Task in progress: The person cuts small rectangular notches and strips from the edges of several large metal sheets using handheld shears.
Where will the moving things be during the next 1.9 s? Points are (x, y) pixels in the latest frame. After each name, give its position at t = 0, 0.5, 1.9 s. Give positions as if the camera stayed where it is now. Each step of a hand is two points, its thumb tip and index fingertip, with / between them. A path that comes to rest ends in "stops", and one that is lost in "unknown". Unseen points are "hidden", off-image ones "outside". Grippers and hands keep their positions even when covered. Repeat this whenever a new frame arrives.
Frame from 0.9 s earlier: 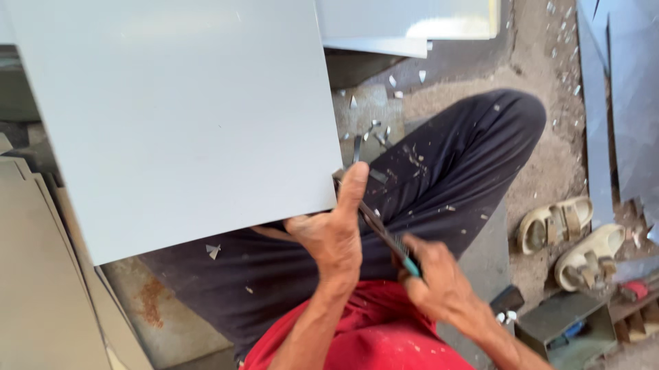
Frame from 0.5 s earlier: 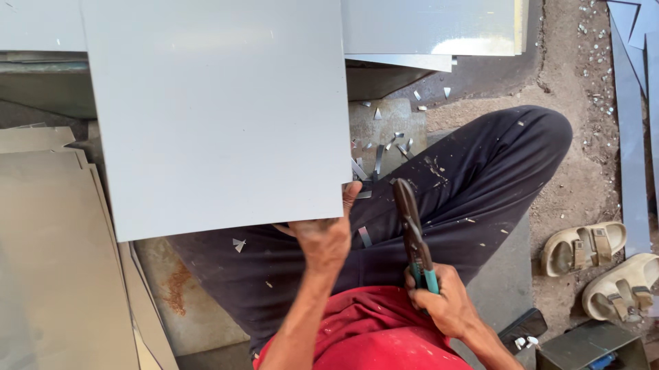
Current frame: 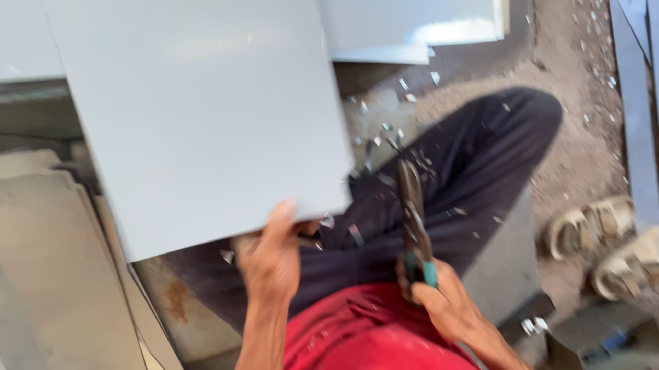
large light grey metal sheet: (201, 103) (256, 86) (178, 89)
metal shears with teal handles: (415, 226) (403, 234) (348, 223)
left hand: (287, 205)/(288, 192) (385, 184)/(381, 174) (262, 237)/(239, 198)
right hand: (419, 294)/(406, 281) (402, 293)/(392, 278) (392, 258)/(391, 248)

